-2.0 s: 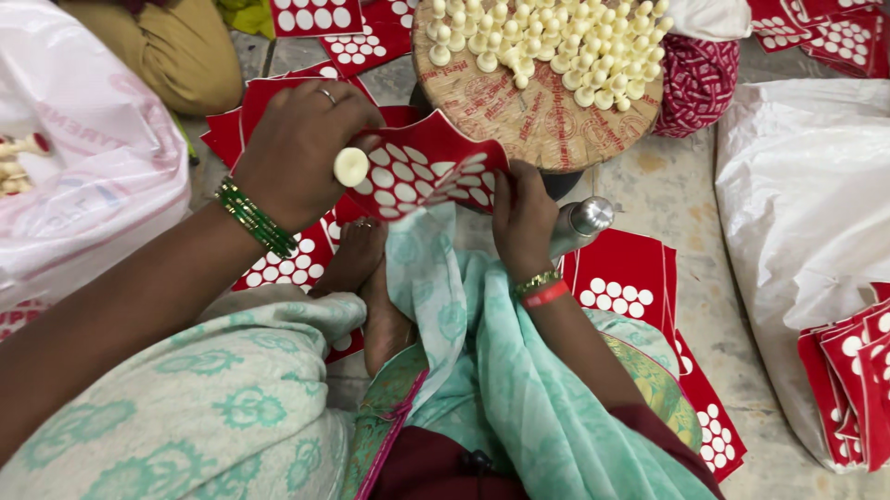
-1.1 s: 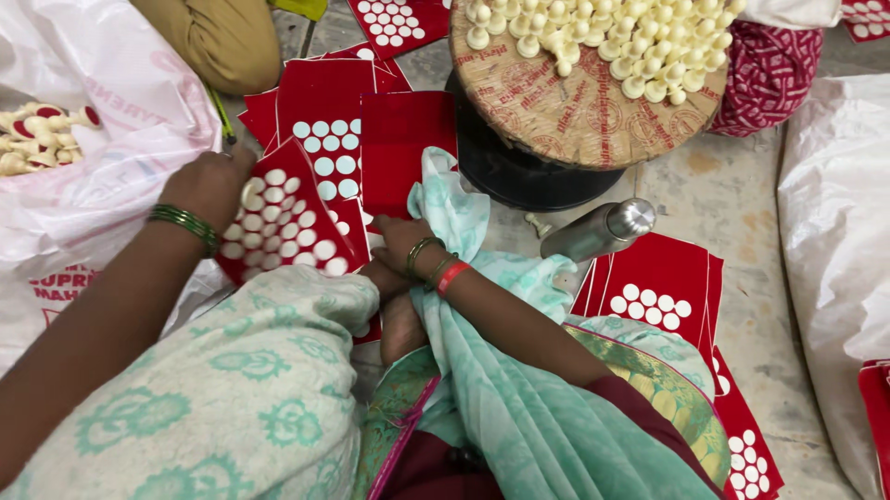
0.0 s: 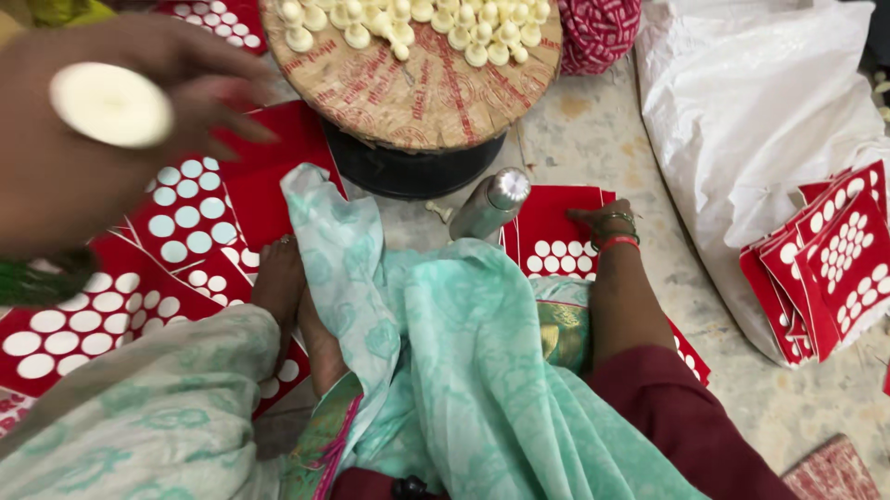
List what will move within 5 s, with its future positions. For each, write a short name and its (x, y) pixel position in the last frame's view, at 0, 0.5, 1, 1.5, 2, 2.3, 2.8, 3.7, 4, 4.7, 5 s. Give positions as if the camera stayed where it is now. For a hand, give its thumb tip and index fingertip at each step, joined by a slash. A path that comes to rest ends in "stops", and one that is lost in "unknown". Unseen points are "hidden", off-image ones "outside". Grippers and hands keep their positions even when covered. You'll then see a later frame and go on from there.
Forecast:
red felt sticker sheet with a patch of white circles: (559, 236) (559, 236) (559, 236) (559, 236) (559, 236) (552, 230) (723, 162) (328, 254) (327, 251) (330, 286) (328, 291)
cream chess pawn: (111, 104) (299, 199) (315, 195) (321, 189) (326, 186) (337, 182) (355, 135) (238, 186) (236, 195) (273, 225) (281, 230)
left hand: (250, 126)/(271, 103) (359, 204)/(381, 206) (370, 198)/(387, 203) (375, 194)/(391, 199) (376, 192)/(389, 196) (388, 190)/(401, 194) (408, 131)/(417, 133) (297, 185)/(302, 185) (295, 199)/(296, 204) (317, 229)/(306, 226) (318, 227)/(306, 213)
right hand: (561, 211)/(598, 221) (562, 201)/(624, 200) (575, 199)/(604, 217) (575, 197)/(606, 212) (572, 198)/(621, 201) (571, 198)/(625, 196) (804, 176)/(802, 168) (361, 168)/(358, 151) (357, 193)/(363, 161) (337, 247)/(329, 209) (337, 246)/(333, 216)

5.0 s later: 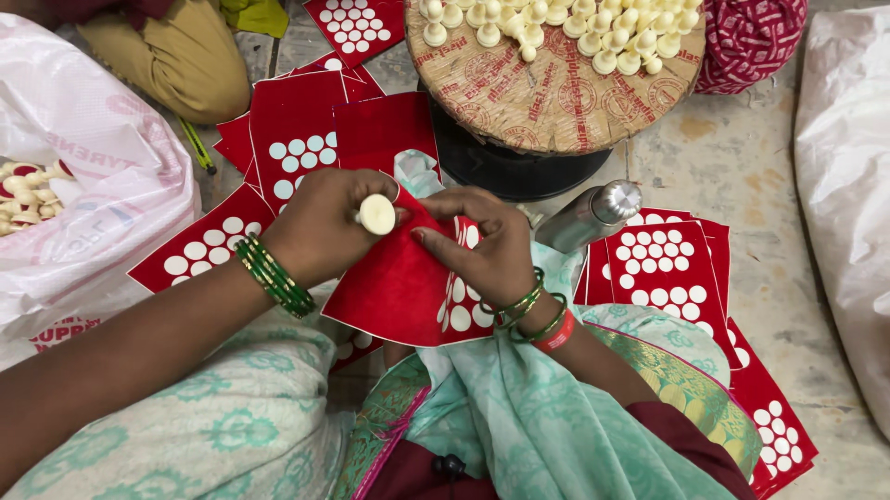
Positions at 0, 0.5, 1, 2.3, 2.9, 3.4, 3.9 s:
red felt sticker sheet with a patch of white circles: (409, 278) (418, 271) (415, 287) (424, 280) (420, 281) (417, 282) (440, 229)
cream chess pawn: (375, 214) (365, 201) (375, 214) (405, 230) (406, 228) (406, 229) (400, 218)
left hand: (408, 216)/(399, 202) (394, 229)/(387, 232) (398, 236)/(403, 231) (419, 243)/(442, 226) (416, 241)/(436, 218) (416, 237)/(438, 218) (421, 231)/(424, 217)
right hand: (422, 237)/(424, 208) (427, 227)/(432, 193) (415, 255)/(412, 213) (428, 252)/(434, 241) (426, 251)/(428, 235) (427, 244)/(424, 234) (401, 299)/(376, 281)

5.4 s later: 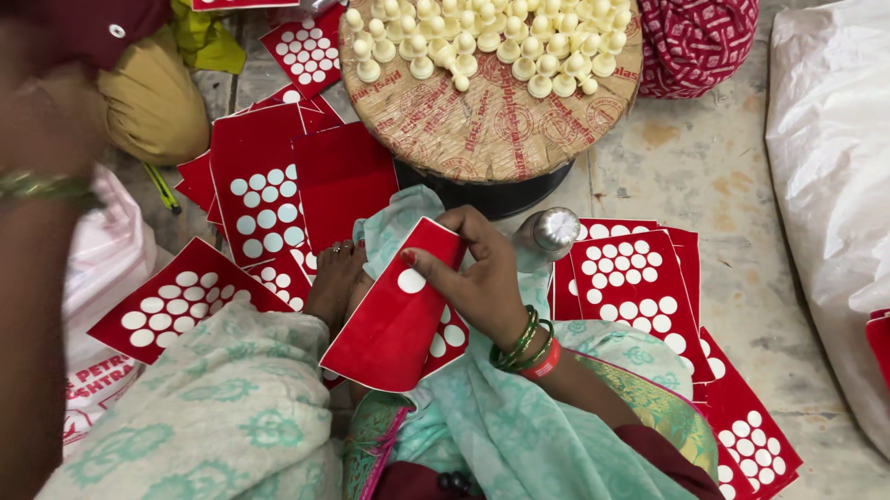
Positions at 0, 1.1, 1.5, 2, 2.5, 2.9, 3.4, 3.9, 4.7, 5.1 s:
red felt sticker sheet with a patch of white circles: (399, 312) (401, 326) (410, 329) (418, 305) (422, 286) (425, 281) (406, 297) (404, 303) (411, 300) (414, 302)
pair of cream chess pawns: hidden (406, 64) (421, 86) (406, 93) (368, 199) (379, 244) (359, 236) (359, 243) (380, 252) (386, 264)
left hand: (106, 102)/(85, 67) (395, 94)/(380, 56) (407, 100)/(396, 76) (401, 107)/(385, 100) (391, 222)/(396, 223) (402, 280)/(396, 262) (391, 267)/(381, 253) (386, 277)/(387, 256) (401, 279)/(389, 261) (406, 293)/(397, 274)
right hand: (412, 255)/(431, 243) (399, 294)/(423, 275) (406, 293)/(432, 274) (450, 243)/(463, 241) (464, 209)/(469, 210) (457, 199)/(474, 178) (411, 280)/(410, 234) (407, 288)/(406, 247) (443, 254)/(440, 241) (431, 280)/(444, 277)

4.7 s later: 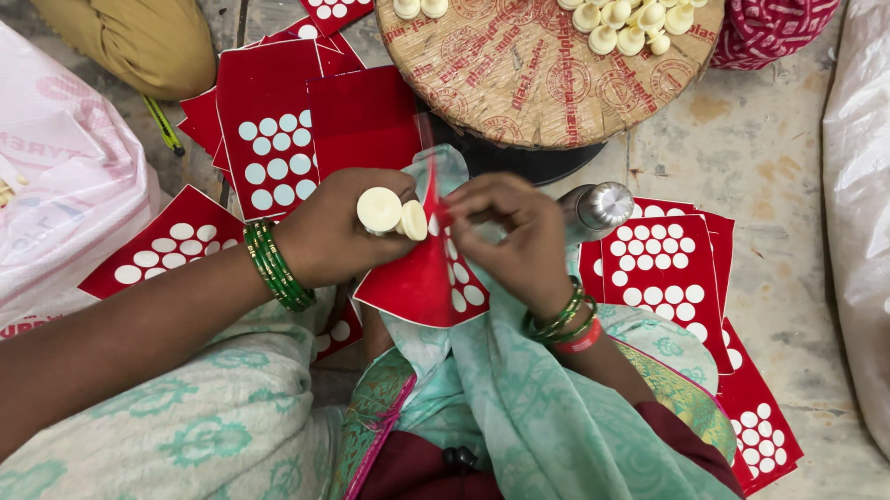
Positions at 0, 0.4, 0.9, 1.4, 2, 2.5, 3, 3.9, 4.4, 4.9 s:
red felt sticker sheet with a patch of white circles: (423, 267) (426, 270) (425, 271) (422, 267) (435, 254) (451, 222) (432, 228) (417, 262) (414, 261) (416, 277)
pair of cream chess pawns: (394, 214) (400, 227) (396, 229) (395, 225) (377, 230) (369, 212) (359, 204) (374, 224) (376, 216) (406, 235)
left hand: (414, 244)/(402, 224) (419, 260)/(411, 238) (418, 259)/(410, 238) (414, 257)/(413, 232) (416, 258)/(378, 237) (392, 248)/(386, 230) (400, 239)/(375, 221) (396, 248)/(385, 227) (399, 247)/(397, 225) (410, 264)/(415, 238)
right hand: (459, 221)/(457, 206) (448, 249)/(463, 246) (439, 255)/(450, 252) (437, 255)/(437, 243) (465, 205)/(488, 140) (495, 150)/(519, 140) (421, 257)/(429, 205) (421, 249)/(421, 221) (439, 237)/(429, 224) (443, 244)/(456, 244)

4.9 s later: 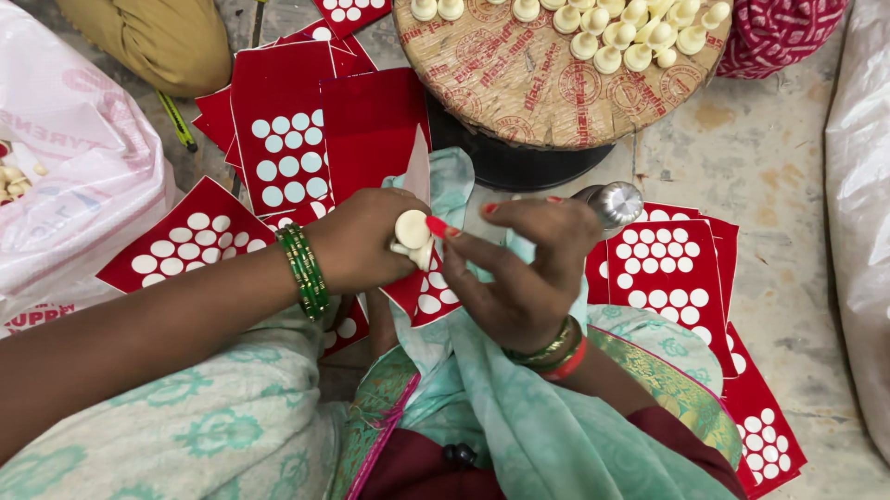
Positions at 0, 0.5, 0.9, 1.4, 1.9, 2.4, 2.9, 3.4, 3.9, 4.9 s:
red felt sticker sheet with a patch of white circles: (423, 278) (432, 263) (426, 280) (431, 282) (449, 260) (461, 211) (429, 225) (430, 238) (426, 235) (462, 190)
pair of cream chess pawns: (414, 236) (419, 234) (424, 237) (430, 245) (423, 243) (320, 138) hidden hidden hidden hidden
pair of cream chess pawns: hidden hidden hidden hidden hidden hidden hidden hidden (414, 28) (366, 238)
left hand: (417, 264)/(423, 239) (421, 261)/(427, 241) (428, 262)/(435, 238) (439, 265)/(445, 244) (431, 271)/(427, 245) (340, 176)/(330, 144) outside (461, 32)/outside (417, 30)/(388, 17) (403, 188)/(413, 192)
right hand: (453, 244)/(467, 244) (433, 255)/(446, 248) (437, 256)/(447, 249) (436, 270)/(436, 257) (475, 246)/(483, 195) (514, 168)/(513, 160) (468, 202)/(478, 189) (458, 226)/(468, 213) (454, 220)/(468, 208) (541, 154)/(536, 139)

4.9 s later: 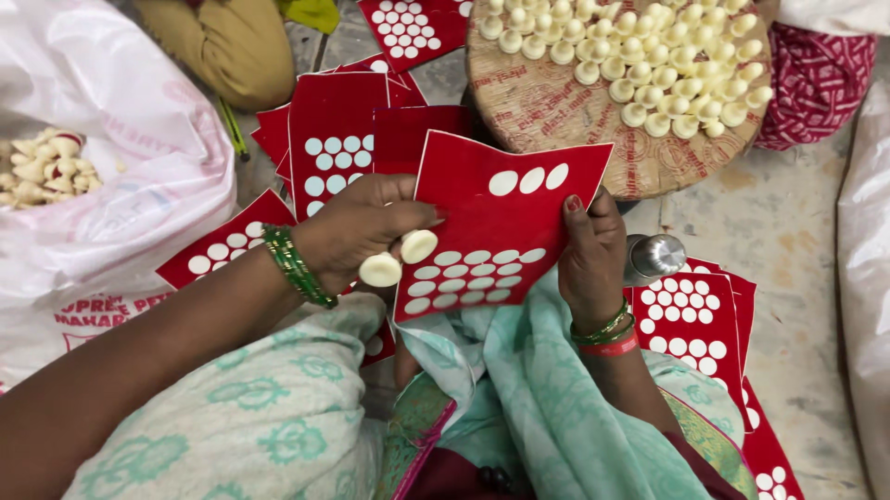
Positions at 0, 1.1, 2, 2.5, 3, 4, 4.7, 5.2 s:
red felt sticker sheet with a patch of white circles: (494, 222) (476, 271) (472, 284) (473, 288) (479, 296) (493, 245) (487, 246) (485, 238)
pair of cream chess pawns: (398, 258) (416, 287) (418, 292) (419, 296) (416, 309) (425, 261) (423, 262) (411, 260)
left hand: (440, 214)/(448, 219) (456, 247)/(467, 247) (451, 252)/(454, 257) (449, 258)/(447, 260) (455, 280)/(454, 282) (450, 229)/(455, 230) (449, 233)/(456, 229) (443, 229)/(450, 225)
right hand: (571, 196)/(566, 182) (473, 259)/(466, 227) (467, 257)/(458, 239) (469, 259)/(461, 247) (483, 274)/(471, 262) (449, 273)/(457, 283) (438, 278)/(449, 275) (446, 283)/(440, 246)

